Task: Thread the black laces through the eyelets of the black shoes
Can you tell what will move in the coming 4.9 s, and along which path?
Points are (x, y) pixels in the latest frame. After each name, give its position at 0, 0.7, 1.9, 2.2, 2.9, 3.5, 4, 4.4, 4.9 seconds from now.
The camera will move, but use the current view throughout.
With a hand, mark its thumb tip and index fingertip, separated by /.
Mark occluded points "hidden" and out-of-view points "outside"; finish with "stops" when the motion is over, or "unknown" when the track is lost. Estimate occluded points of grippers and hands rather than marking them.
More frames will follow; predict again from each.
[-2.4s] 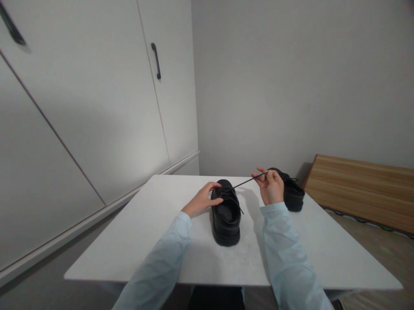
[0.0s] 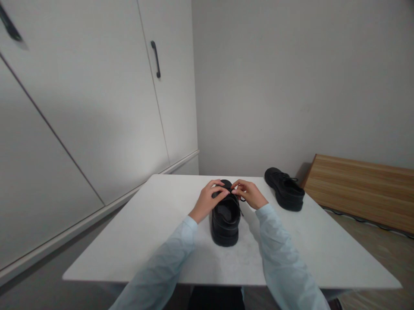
black shoelace: (233, 193) (232, 193) (231, 192) (225, 192) stops
left hand: (227, 192)/(228, 193) (230, 197)/(231, 195) (227, 193)/(227, 195) (220, 186)/(221, 188) (215, 182)/(214, 185) (220, 187)/(219, 191) (218, 185)/(220, 193) (218, 185)/(217, 187) (220, 186)/(219, 187)
right hand: (231, 191)/(232, 190) (229, 192)/(230, 192) (232, 186)/(233, 186) (229, 200)/(228, 184) (229, 201)/(225, 187) (229, 200)/(226, 185) (232, 190)/(231, 184) (233, 185)/(235, 189) (231, 184)/(235, 190)

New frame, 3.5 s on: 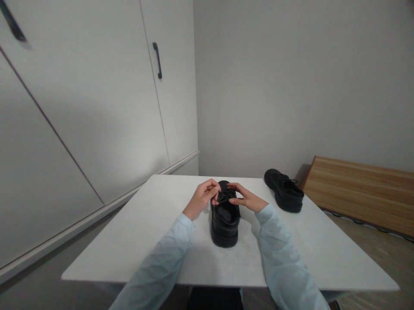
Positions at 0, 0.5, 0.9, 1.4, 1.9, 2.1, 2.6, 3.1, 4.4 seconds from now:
right hand: (229, 201)/(226, 186) (233, 190)/(231, 185) (233, 186)/(235, 189) stops

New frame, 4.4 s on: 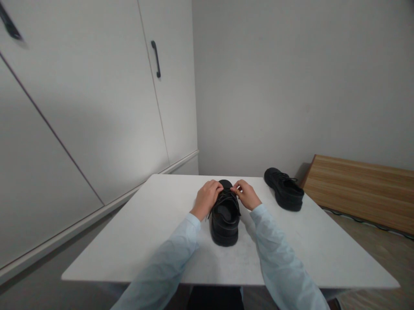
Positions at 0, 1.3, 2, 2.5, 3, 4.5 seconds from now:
left hand: (222, 189)/(223, 191) (218, 189)/(215, 185) (216, 195)/(209, 192) (217, 195)/(212, 192) (219, 189)/(219, 189) (216, 191)/(214, 197)
right hand: (231, 188)/(235, 191) (234, 188)/(238, 184) (235, 189)/(245, 191) (235, 193)/(240, 191) (235, 192)/(230, 192) (234, 192)/(238, 196)

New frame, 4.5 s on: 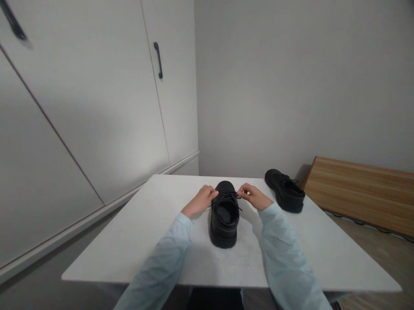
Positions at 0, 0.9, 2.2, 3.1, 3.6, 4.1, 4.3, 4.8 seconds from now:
left hand: (217, 192)/(215, 198) (227, 190)/(224, 193) (223, 193)/(219, 197) (222, 194)/(218, 197) (226, 203)/(221, 202) (225, 199)/(221, 202) (225, 199)/(221, 203) (229, 197)/(227, 202)
right hand: (235, 192)/(239, 197) (229, 189)/(234, 194) (241, 179)/(243, 191) (237, 182)/(241, 192) (232, 202)/(234, 195) (227, 202)/(227, 198) (227, 197)/(229, 197) (232, 187)/(234, 191)

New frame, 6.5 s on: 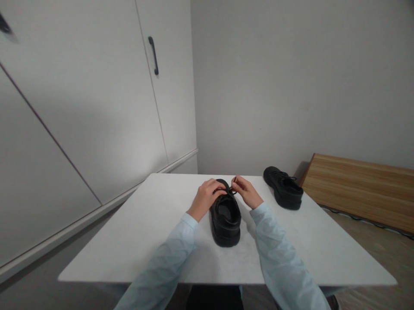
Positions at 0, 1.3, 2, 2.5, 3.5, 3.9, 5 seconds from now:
black shoelace: (230, 190) (224, 193) (222, 194) (222, 194) (222, 194) (222, 194) (224, 189)
left hand: (226, 192)/(225, 190) (198, 171)/(200, 181) (197, 170)/(196, 180) (203, 174)/(199, 183) (218, 194)/(216, 195) (215, 198)/(217, 195) (222, 190)/(223, 191)
right hand: (231, 183)/(235, 188) (245, 175)/(247, 180) (240, 180)/(245, 184) (238, 181)/(242, 184) (229, 194)/(233, 197) (231, 196)/(222, 197) (226, 192)/(221, 191)

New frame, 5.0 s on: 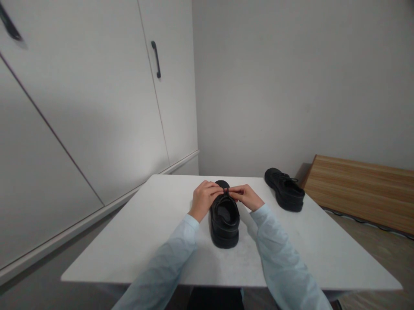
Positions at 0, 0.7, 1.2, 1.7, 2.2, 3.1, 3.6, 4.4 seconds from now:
left hand: (224, 192)/(225, 193) (225, 193)/(225, 193) (225, 193)/(224, 193) (220, 195)/(220, 197) (221, 194)/(218, 199) (221, 195)/(215, 201) (219, 197)/(213, 203) (212, 183)/(212, 187)
right hand: (227, 194)/(223, 193) (228, 194)/(224, 194) (227, 193)/(226, 194) (230, 193)/(232, 196) (229, 193)/(233, 196) (230, 192)/(237, 198) (230, 196)/(238, 201) (235, 186)/(238, 188)

